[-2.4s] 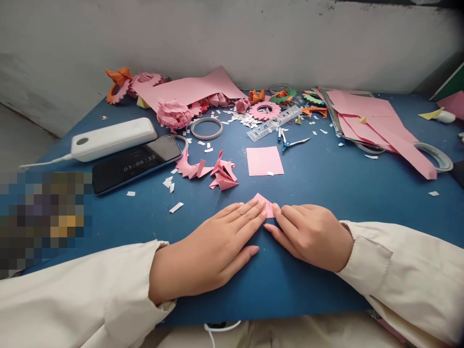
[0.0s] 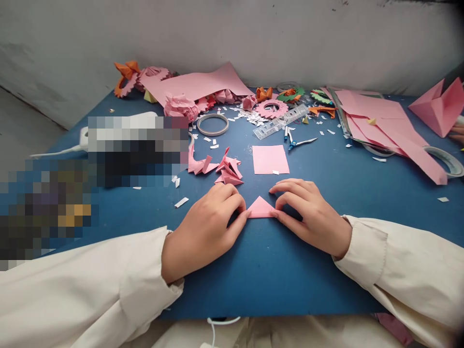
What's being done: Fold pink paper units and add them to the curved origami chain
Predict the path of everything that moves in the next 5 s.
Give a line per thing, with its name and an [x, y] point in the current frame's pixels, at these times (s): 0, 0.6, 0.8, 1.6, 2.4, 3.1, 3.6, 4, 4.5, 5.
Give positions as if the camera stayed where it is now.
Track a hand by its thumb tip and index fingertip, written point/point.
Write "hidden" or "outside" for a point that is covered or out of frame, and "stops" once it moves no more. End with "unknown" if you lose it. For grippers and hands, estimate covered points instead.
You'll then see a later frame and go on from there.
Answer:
folded pink paper triangle: [260, 209] [260, 209] [261, 207] [262, 209] [276, 210] [268, 216] [273, 210] [274, 213] [272, 214] [277, 226]
left hand: [247, 210]/[245, 214] [237, 222]/[232, 232] [236, 218]/[235, 227] [249, 219]/[252, 218] [271, 210]/[269, 232] [273, 202]/[277, 234] [275, 214]/[280, 226] [273, 218]/[275, 233] [268, 217]/[270, 236] [271, 230]/[266, 248]
right hand: [275, 210]/[280, 212] [288, 214]/[285, 227] [291, 214]/[284, 224] [272, 220]/[270, 209] [274, 204]/[276, 215] [281, 220]/[267, 212] [278, 214]/[275, 217] [277, 215]/[282, 223] [279, 222]/[299, 231] [276, 227]/[288, 240]

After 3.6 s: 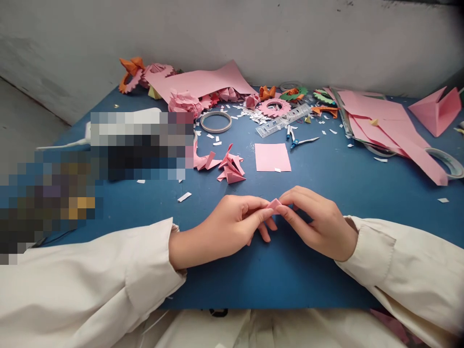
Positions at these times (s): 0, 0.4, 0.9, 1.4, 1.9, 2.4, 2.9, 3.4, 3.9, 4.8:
folded pink paper triangle: [275, 206] [276, 209] [274, 209] [279, 221] [234, 161] [245, 174] [257, 188] [266, 181] [263, 165] [256, 157]
small pink paper square: [273, 158] [273, 158] [273, 158] [273, 158] [273, 158] [272, 164] [273, 165] [278, 162] [285, 162] [273, 191]
left hand: [277, 210]/[282, 222] [275, 213]/[277, 228] [271, 213]/[272, 231] [273, 226]/[267, 243] [239, 170]/[234, 171] [243, 171]/[231, 147] [266, 216]/[274, 200] [262, 209]/[267, 197] [258, 194]/[265, 177] [262, 198]/[277, 175]
right hand: [280, 210]/[277, 213] [279, 211]/[284, 219] [281, 218]/[300, 227] [278, 223]/[289, 235] [286, 174]/[286, 146] [285, 173]/[284, 156] [283, 178]/[280, 154] [290, 168]/[290, 166] [296, 174]/[299, 173] [286, 195]/[288, 193]

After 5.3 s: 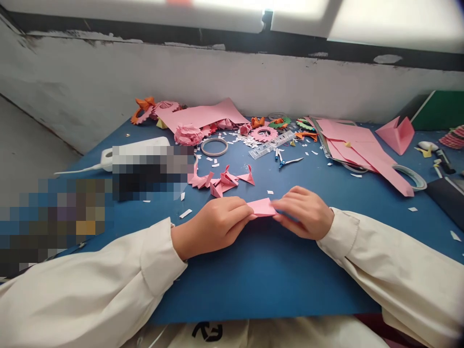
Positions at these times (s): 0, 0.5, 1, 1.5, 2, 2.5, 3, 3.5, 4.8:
left hand: [251, 215]/[252, 220] [247, 212]/[255, 218] [246, 209]/[245, 211] [248, 225]/[259, 221] [247, 220]/[259, 214] [248, 229]/[262, 215] [251, 232]/[264, 214] [252, 232]/[261, 216] [241, 215]/[245, 221]
right hand: [277, 211]/[270, 202] [271, 217]/[263, 199] [276, 214]/[262, 214] [271, 225]/[265, 217] [273, 215]/[267, 210] [271, 215]/[267, 205] [271, 215]/[267, 204] [269, 235]/[261, 215] [277, 216]/[271, 215]

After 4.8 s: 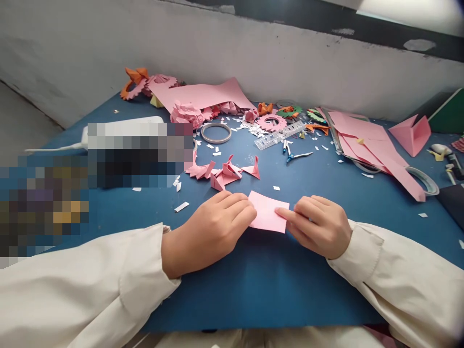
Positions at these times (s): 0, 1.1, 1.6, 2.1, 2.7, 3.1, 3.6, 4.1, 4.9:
small pink paper square: [268, 213] [264, 225] [261, 220] [262, 225] stops
left hand: [246, 214]/[249, 220] [253, 219]/[254, 218] [255, 231]/[250, 229] [253, 241]/[250, 241] [251, 237]/[251, 236] [249, 238]/[251, 234] [252, 245]/[246, 241] [254, 247]/[244, 247] [254, 238]/[245, 244]
right hand: [286, 217]/[279, 216] [273, 239]/[271, 230] [274, 229]/[272, 221] [272, 240]/[268, 228] [274, 239]/[269, 225] [274, 237]/[269, 225] [274, 240]/[268, 225] [273, 263]/[263, 235] [277, 257]/[283, 246]

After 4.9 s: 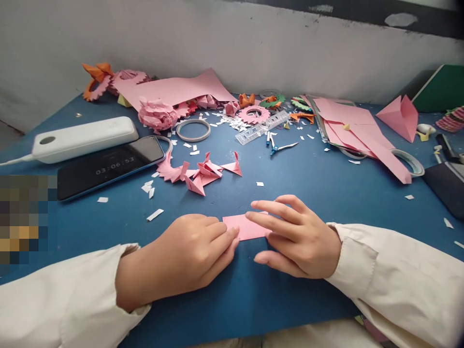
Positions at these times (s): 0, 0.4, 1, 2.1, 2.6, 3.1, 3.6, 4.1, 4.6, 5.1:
small pink paper square: [245, 226] [245, 227] [246, 223] [250, 223] [246, 235] [244, 239] [246, 238] [247, 237] [248, 237] [243, 239]
left hand: [234, 241]/[227, 248] [237, 234]/[240, 212] [227, 231]/[237, 237] [233, 244]/[245, 235] [234, 258]/[247, 245] [248, 290]/[245, 247] [246, 282]/[249, 246] [244, 270]/[248, 246] [244, 263]/[245, 253] [228, 217]/[226, 213]
right hand: [256, 260]/[267, 245] [258, 233]/[265, 236] [261, 235]/[253, 223] [266, 204]/[269, 209] [255, 231]/[253, 225] [253, 238]/[249, 231] [258, 231]/[249, 225] [256, 232]/[248, 223] [261, 236]/[266, 236] [258, 246]/[271, 248]

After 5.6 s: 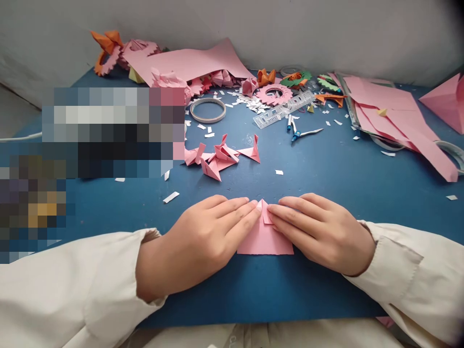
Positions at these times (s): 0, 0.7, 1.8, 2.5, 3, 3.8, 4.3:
small pink paper square: [264, 230] [266, 232] [264, 232] [262, 229] [261, 227] [259, 218] [261, 218]
left hand: [246, 227]/[261, 214] [251, 255]/[264, 226] [251, 231]/[263, 216] [255, 247]/[250, 238] [255, 246]/[246, 245] [249, 231]/[254, 232] [247, 239]/[247, 242]
right hand: [286, 228]/[272, 223] [284, 226]/[270, 221] [281, 226]/[263, 215] [272, 267]/[268, 224] [273, 254]/[272, 229] [275, 230]/[272, 226] [276, 237]/[274, 230]

